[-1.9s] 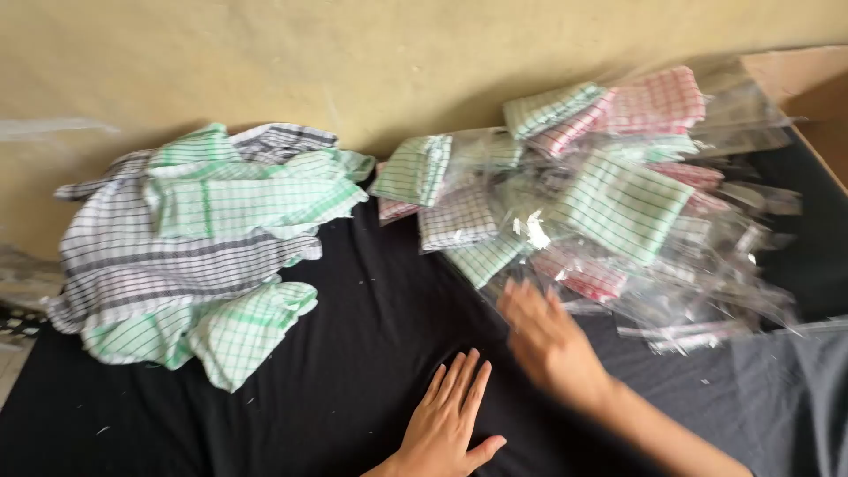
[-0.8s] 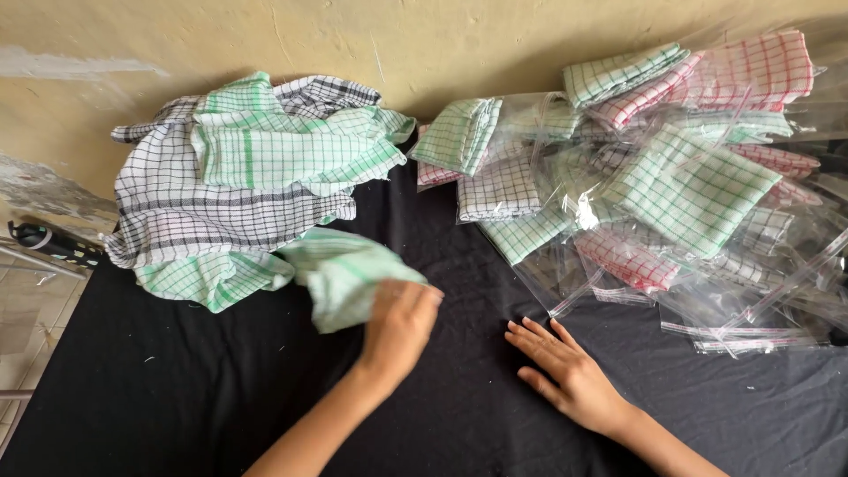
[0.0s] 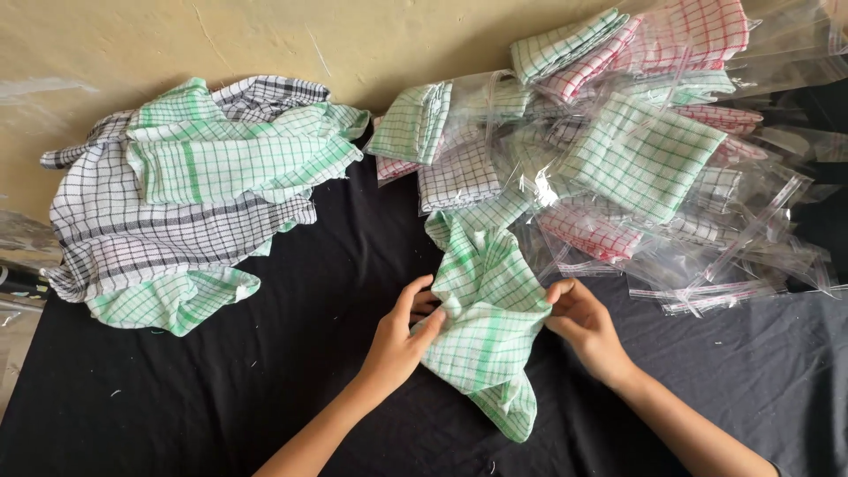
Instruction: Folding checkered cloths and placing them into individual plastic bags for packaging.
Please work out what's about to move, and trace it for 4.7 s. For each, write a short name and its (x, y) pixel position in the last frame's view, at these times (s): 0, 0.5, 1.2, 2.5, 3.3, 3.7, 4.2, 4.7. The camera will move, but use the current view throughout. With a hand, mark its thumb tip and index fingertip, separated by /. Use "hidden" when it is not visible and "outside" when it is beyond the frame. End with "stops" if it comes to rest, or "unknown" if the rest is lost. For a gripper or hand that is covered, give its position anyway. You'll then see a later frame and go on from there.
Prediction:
green and white checkered cloth: (486, 318) (502, 338) (501, 293) (508, 293) (523, 295) (492, 325) (485, 374) (476, 374)
left hand: (442, 316)/(434, 280) (447, 340)/(454, 285) (411, 289)/(388, 270) (346, 258)/(332, 245) (498, 331)/(496, 328) (464, 405)/(461, 403) outside (387, 289)/(392, 267)
right hand: (545, 317)/(551, 304) (548, 354)/(513, 322) (619, 302)/(593, 264) (641, 276)/(639, 318) (540, 338)/(529, 306) (533, 349)/(525, 321) (661, 301)/(646, 304) (612, 342)/(610, 328)

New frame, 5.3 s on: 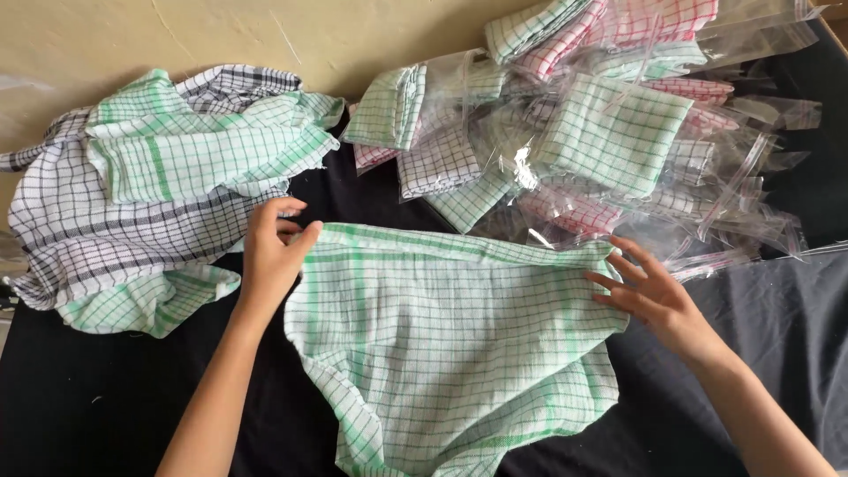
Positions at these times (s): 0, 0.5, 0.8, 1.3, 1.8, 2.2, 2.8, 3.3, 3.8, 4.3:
green and white checkered cloth: (450, 342) (457, 341) (469, 361) (482, 389) (485, 376) (480, 370) (485, 376) (489, 367) (489, 356) (486, 346)
left hand: (317, 227)/(304, 209) (362, 387)/(374, 343) (366, 396)/(367, 393) (399, 375)/(399, 348) (343, 332)/(340, 324) (408, 429)/(424, 418) outside (468, 402)/(449, 393) (431, 446)/(395, 459) (367, 424)/(343, 412)
right hand: (617, 293)/(612, 236) (593, 377)/(573, 350) (653, 366)/(636, 358) (589, 378)/(570, 373) (584, 332)/(571, 321) (598, 349)/(579, 323) (564, 374)/(542, 321) (552, 379)/(528, 363) (538, 398)/(535, 386) (661, 335)/(632, 321)

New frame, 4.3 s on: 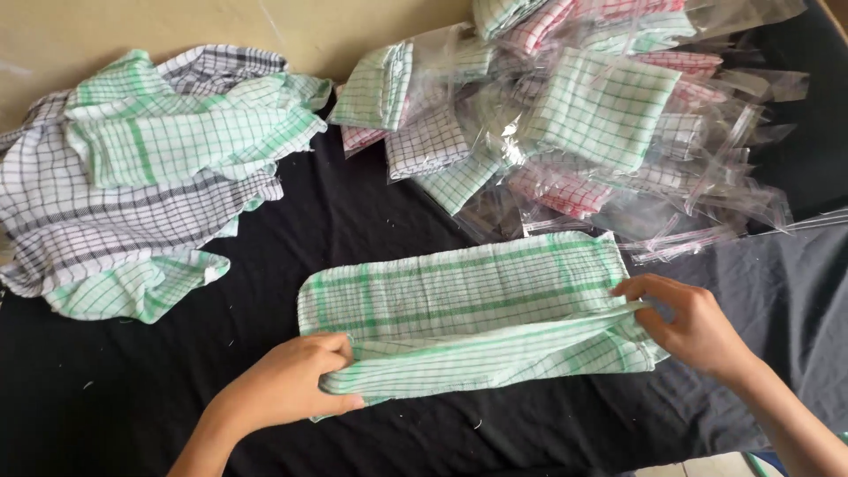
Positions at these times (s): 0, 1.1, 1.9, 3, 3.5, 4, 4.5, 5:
green and white checkered cloth: (477, 327) (488, 362) (481, 341) (470, 339) (476, 339) (480, 350) (484, 344) (487, 335)
left hand: (359, 405)/(336, 394) (362, 456)/(392, 417) (302, 292)/(307, 294) (426, 305)/(429, 272) (439, 315)/(431, 265) (438, 319)/(431, 268) (388, 335)/(392, 310) (334, 389)/(324, 379)
right hand: (649, 314)/(622, 300) (644, 378)/(628, 393) (636, 253)/(633, 265) (654, 379)/(643, 347) (659, 387)/(637, 328) (672, 400)/(705, 429) (610, 357)/(622, 303) (514, 322)/(498, 275)

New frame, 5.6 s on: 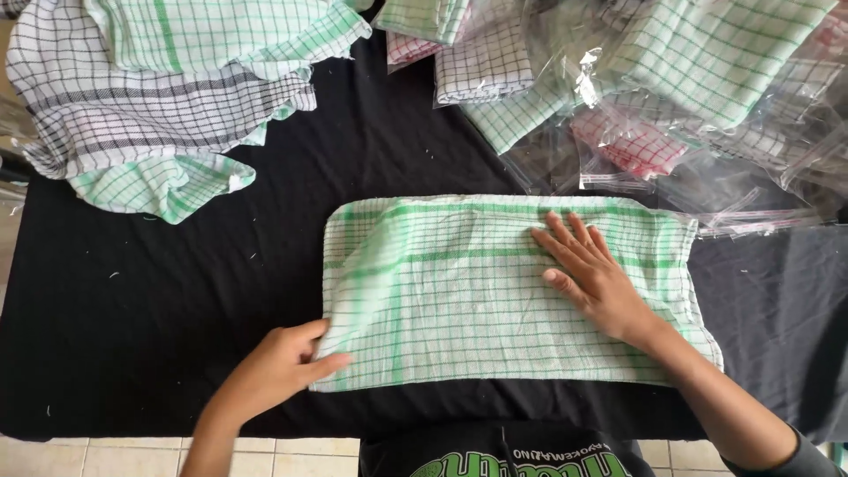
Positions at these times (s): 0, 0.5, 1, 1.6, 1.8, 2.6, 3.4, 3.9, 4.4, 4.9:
green and white checkered cloth: (514, 291) (499, 301) (498, 299) (502, 296) (500, 295) (504, 299) (509, 287) (502, 306) stops
left hand: (350, 362)/(340, 363) (322, 273)/(332, 260) (356, 263)/(350, 247) (422, 266)/(436, 234) (460, 296)/(442, 225) (401, 224)/(402, 199) (329, 252)/(333, 244) (317, 315)/(327, 298) (480, 280)/(505, 271) (382, 279)/(367, 232)
right hand: (549, 277)/(535, 229) (596, 261)/(593, 220) (611, 251)/(616, 213) (582, 263)/(578, 228) (587, 274)/(592, 226) (635, 223)/(613, 191) (714, 301)/(703, 290) (704, 360)/(681, 348) (579, 308)/(550, 277) (601, 317)/(611, 261)

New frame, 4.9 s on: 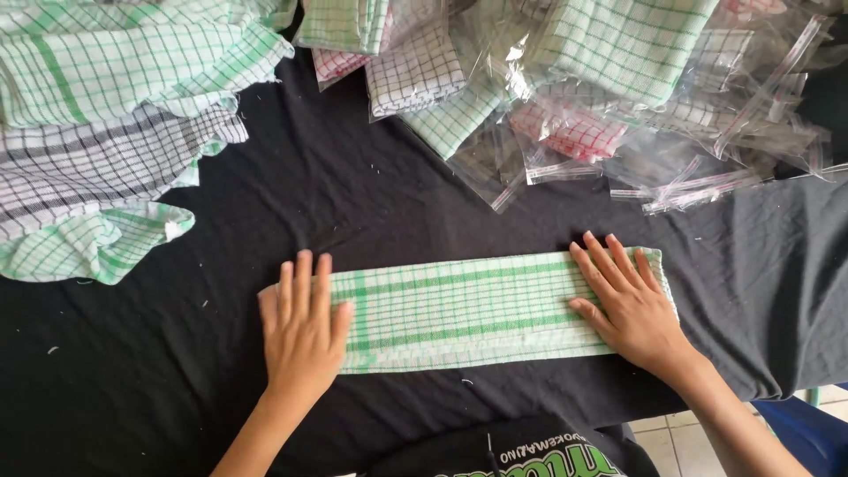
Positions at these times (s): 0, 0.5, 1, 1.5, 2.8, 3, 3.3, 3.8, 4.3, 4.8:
green and white checkered cloth: (474, 313) (476, 314) (438, 307) (411, 302) (508, 280) (503, 280) (492, 286) (501, 283) (456, 274) (480, 269)
left hand: (348, 305)/(325, 259) (323, 309)/(297, 301) (267, 309)/(245, 286) (280, 315)/(289, 279) (497, 311)/(490, 237) (503, 324)/(497, 241) (450, 294)/(424, 229) (450, 304)/(423, 245) (403, 286)/(400, 244) (482, 283)/(459, 199)
right hand: (573, 305)/(574, 248) (575, 303)/(579, 247) (605, 243)/(614, 230) (478, 281)/(471, 229) (573, 217)/(599, 183) (503, 287)/(505, 225) (497, 293)/(501, 229) (496, 291)/(501, 229) (480, 291)/(477, 229) (480, 291)/(473, 235)

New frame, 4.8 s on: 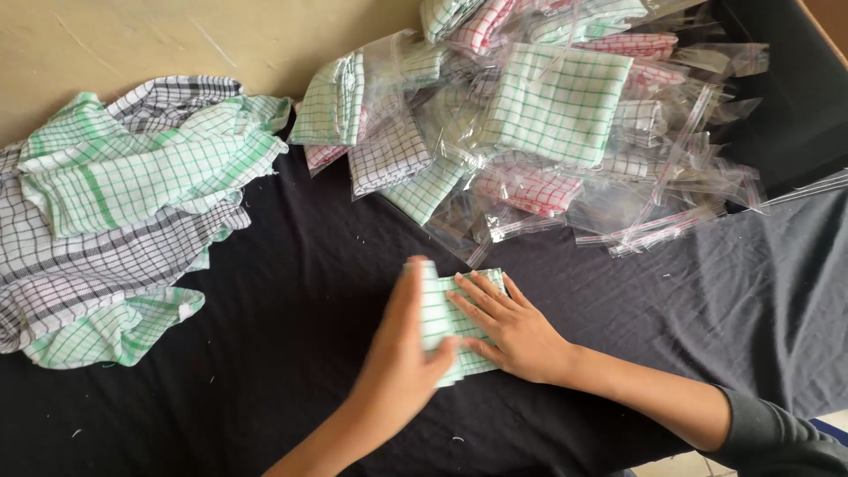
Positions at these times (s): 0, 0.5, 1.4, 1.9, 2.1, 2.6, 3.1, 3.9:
green and white checkered cloth: (457, 325) (478, 321) stops
clear plastic bag: hidden hidden (642, 189) (649, 204) (643, 209) (645, 196) (678, 203) (520, 348)
left hand: (454, 339)/(420, 267) (529, 356)/(518, 300) (517, 344)/(511, 284) (516, 343)/(510, 282) (518, 342)/(509, 283) (517, 343)/(510, 283) (515, 341)/(506, 283) (449, 322)/(461, 301)
right hand: (462, 345)/(449, 293) (549, 252)/(545, 256) (596, 213)/(597, 206) (667, 235)/(677, 228) (646, 244)/(640, 228) (674, 210)/(669, 210) (751, 172)/(745, 167) (497, 294)/(484, 272)

